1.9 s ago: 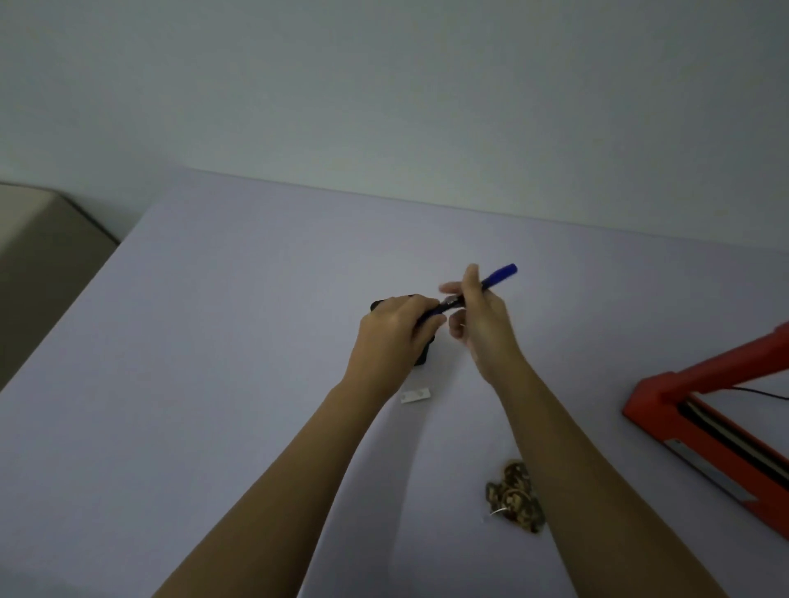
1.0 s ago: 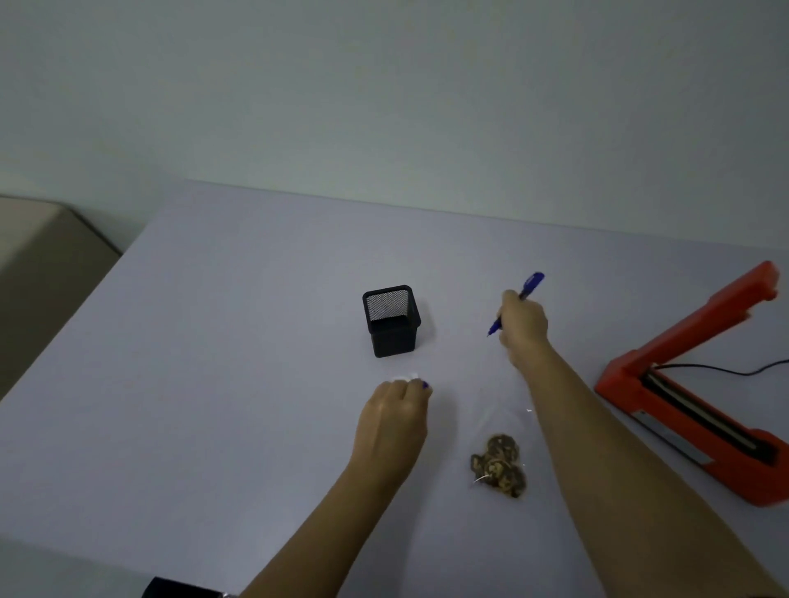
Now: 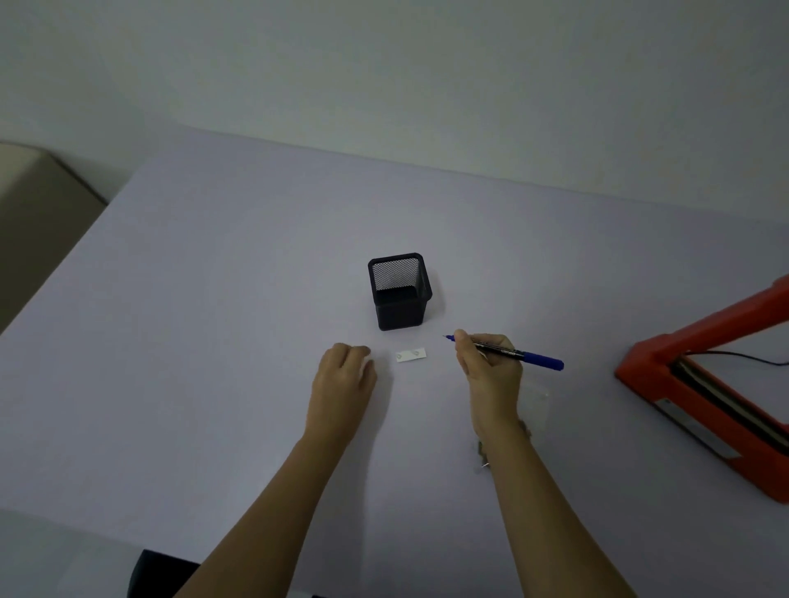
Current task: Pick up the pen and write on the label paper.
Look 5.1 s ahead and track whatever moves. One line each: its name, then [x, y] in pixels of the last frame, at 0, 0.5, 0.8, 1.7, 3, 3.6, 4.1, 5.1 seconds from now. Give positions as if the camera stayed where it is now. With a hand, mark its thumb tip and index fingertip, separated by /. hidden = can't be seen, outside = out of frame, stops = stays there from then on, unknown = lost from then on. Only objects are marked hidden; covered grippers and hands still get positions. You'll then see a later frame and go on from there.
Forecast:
blue marker pen: [505, 353] [503, 369] [499, 361] [500, 357] [506, 350] [477, 371] [456, 388] [442, 382]
small blue pen cap: [369, 369] [346, 371] stops
small white label: [411, 355] [417, 357] [417, 356] [418, 355] hidden hidden [404, 375] [401, 378]
left hand: [367, 367]/[364, 356] [408, 377]/[410, 370] [408, 364]/[406, 349] [409, 349]/[410, 345] [418, 350]/[423, 341] [423, 388]/[427, 378] [406, 377]/[404, 364] [397, 384]/[396, 368]
right hand: [459, 333]/[467, 338] [460, 346]/[469, 350] [458, 339]/[466, 343] [458, 336]/[466, 339] [463, 329]/[472, 332] [439, 353]/[447, 356] [417, 369]/[425, 368] [406, 372]/[411, 373]

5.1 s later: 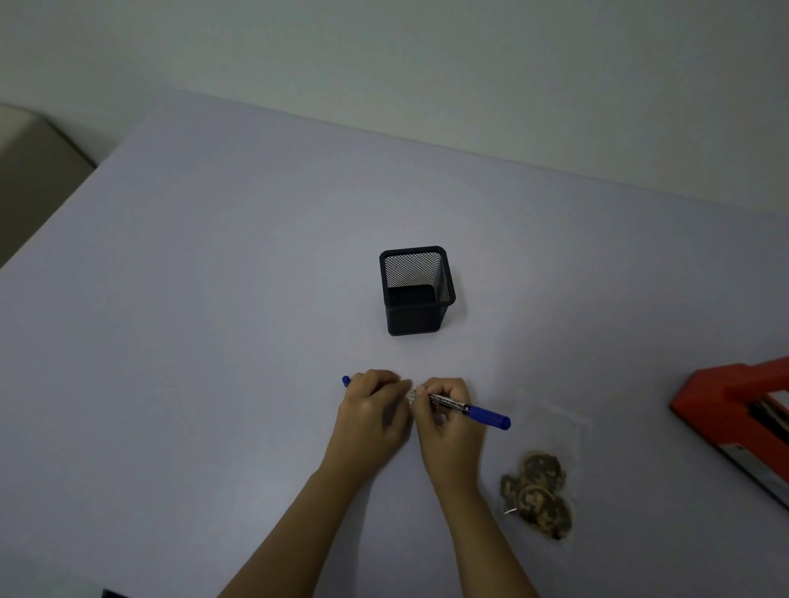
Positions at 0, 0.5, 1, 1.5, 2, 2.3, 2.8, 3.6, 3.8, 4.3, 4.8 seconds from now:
blue marker pen: [461, 408] [462, 409] [462, 407] [461, 406] [460, 407] [463, 409] [458, 411] [446, 419] stops

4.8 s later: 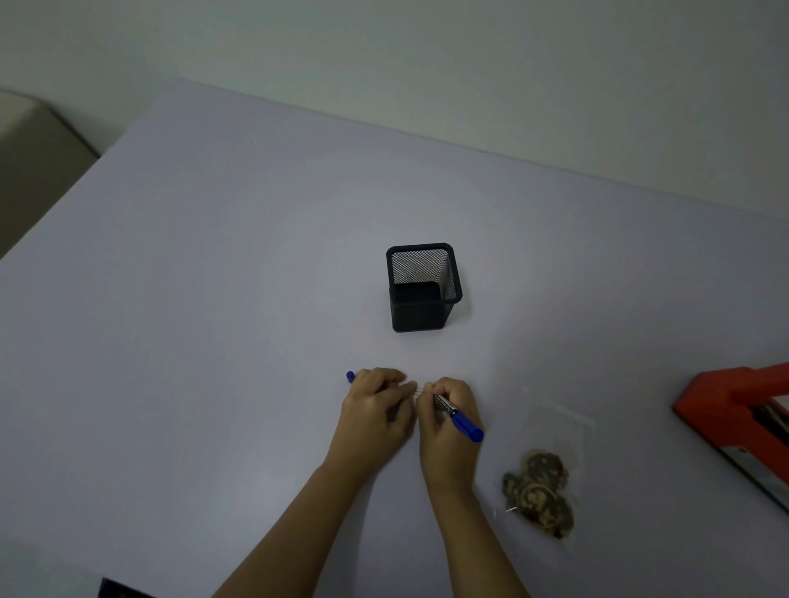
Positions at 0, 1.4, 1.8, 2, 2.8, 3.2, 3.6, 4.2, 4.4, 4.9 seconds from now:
blue marker pen: [451, 413] [463, 413] [463, 413] [457, 412] [456, 411] [457, 412] [457, 410] [513, 402] [522, 405] [505, 387]
small blue pen cap: [350, 376] [350, 376] [350, 376] [350, 376] [350, 376] [350, 376] [350, 376] [350, 376] [361, 375] [393, 372]
left hand: [408, 401]/[410, 386] [408, 396]/[412, 386] [408, 397]/[411, 386] [409, 401]/[411, 385] [411, 401]/[410, 386] [409, 401]/[411, 387] [410, 401]/[411, 388] [411, 393]/[410, 381] [386, 386]/[386, 371] [380, 369]/[389, 359]
right hand: [426, 391]/[427, 401] [432, 389]/[435, 401] [431, 391]/[435, 401] [425, 394]/[429, 404] [424, 396]/[427, 405] [426, 394]/[429, 402] [425, 393]/[429, 400] [468, 375]/[461, 380] [504, 379]/[475, 379] [495, 370]/[482, 372]

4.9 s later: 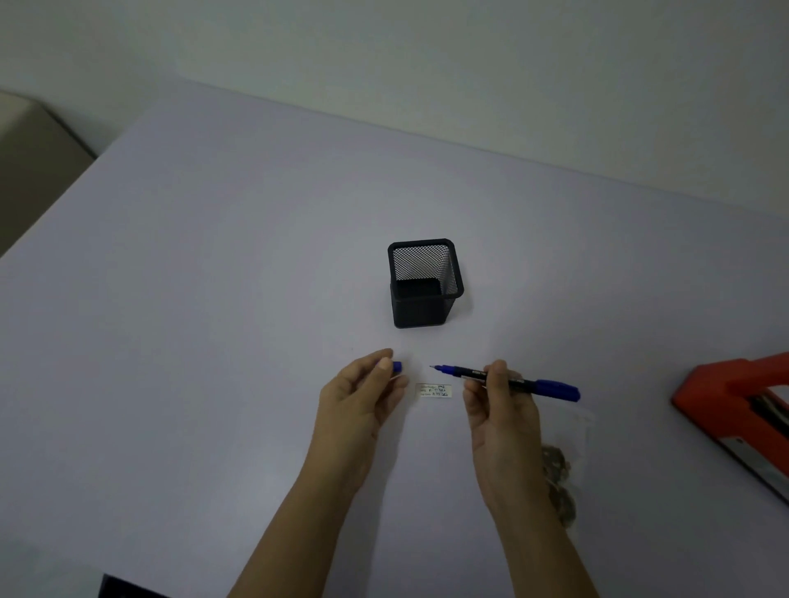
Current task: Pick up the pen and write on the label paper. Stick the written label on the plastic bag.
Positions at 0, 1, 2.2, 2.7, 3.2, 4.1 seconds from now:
blue marker pen: [507, 381] [486, 384] [417, 272] [431, 266] stops
small blue pen cap: [396, 367] [423, 380] hidden hidden hidden hidden
left hand: [383, 364]/[391, 354] [416, 372]/[427, 374] [421, 307]/[394, 237] [423, 309]/[393, 233] [416, 387]/[405, 360] [426, 387]/[422, 390]
right hand: [497, 363]/[483, 366] [462, 373]/[457, 377] [420, 246]/[424, 256] [440, 244]/[456, 211] [452, 383]/[455, 352] [441, 391]/[447, 391]

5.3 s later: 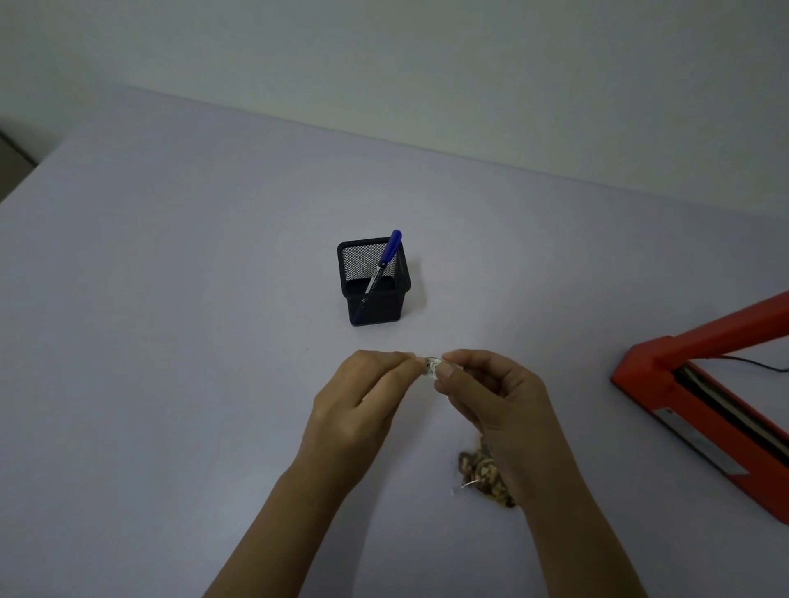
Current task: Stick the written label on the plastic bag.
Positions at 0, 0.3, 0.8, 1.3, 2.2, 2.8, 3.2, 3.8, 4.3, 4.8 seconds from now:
small white label: [432, 366] [423, 368] [414, 367] [383, 366] [459, 386] [512, 414] [512, 412] [510, 414] [507, 412] [513, 408]
clear plastic bag of cookies: [481, 466] [481, 466] [481, 466] [481, 466] [481, 466] [481, 466] [481, 466] [481, 466] [508, 451] [511, 446]
left hand: [413, 373]/[409, 355] [403, 369]/[406, 356] [388, 360]/[388, 350] [363, 368]/[360, 355] [444, 381]/[434, 357] [498, 403]/[496, 375] [495, 400]/[494, 374] [497, 401]/[494, 374] [486, 392]/[479, 371] [501, 403]/[494, 380]
right hand: [439, 370]/[438, 361] [434, 372]/[435, 362] [430, 369]/[426, 355] [398, 361]/[397, 348] [479, 390]/[477, 379] [522, 415]/[520, 412] [522, 416]/[523, 415] [520, 416]/[527, 409] [526, 428]/[538, 406] [512, 409]/[521, 390]

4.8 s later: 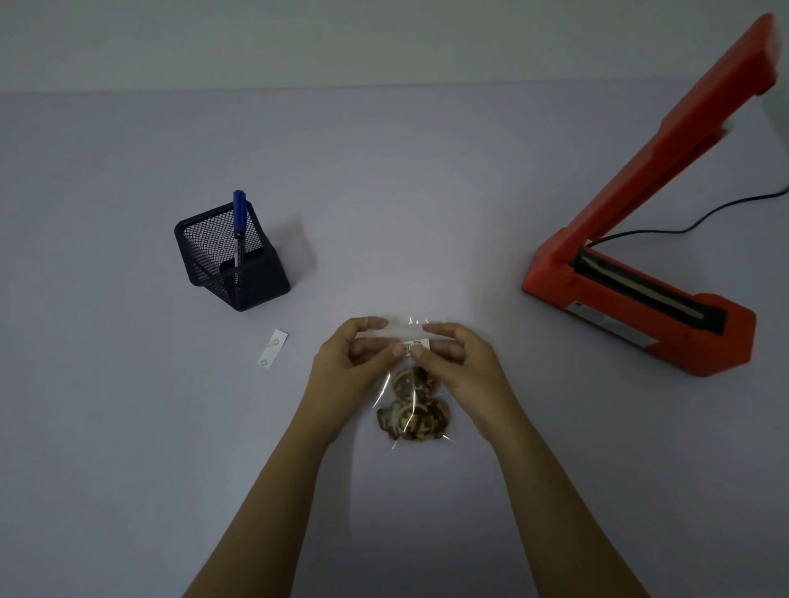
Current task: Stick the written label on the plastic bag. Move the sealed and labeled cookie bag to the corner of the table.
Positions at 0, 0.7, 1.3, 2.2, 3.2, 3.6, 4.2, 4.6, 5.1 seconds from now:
small white label: [413, 346] [412, 350] [408, 350] [406, 351] [409, 352] [392, 174] [374, 90] [374, 82] [366, 83]
clear plastic bag of cookies: [413, 387] [415, 389] [414, 389] [412, 390] [413, 389] [398, 213] [378, 118] [379, 113] [369, 113]
left hand: [397, 346]/[390, 324] [403, 351]/[385, 309] [389, 357]/[385, 346] [384, 375]/[398, 350] [395, 400]/[368, 358] [382, 227]/[354, 190] [366, 127]/[345, 111] [362, 117]/[343, 111] [258, 178]/[156, 149]
right hand: [412, 348]/[421, 326] [424, 348]/[425, 324] [436, 369]/[424, 361] [440, 373]/[420, 352] [415, 434]/[443, 368] [399, 245]/[427, 199] [380, 141]/[401, 111] [376, 137]/[402, 110] [353, 218]/[360, 189]

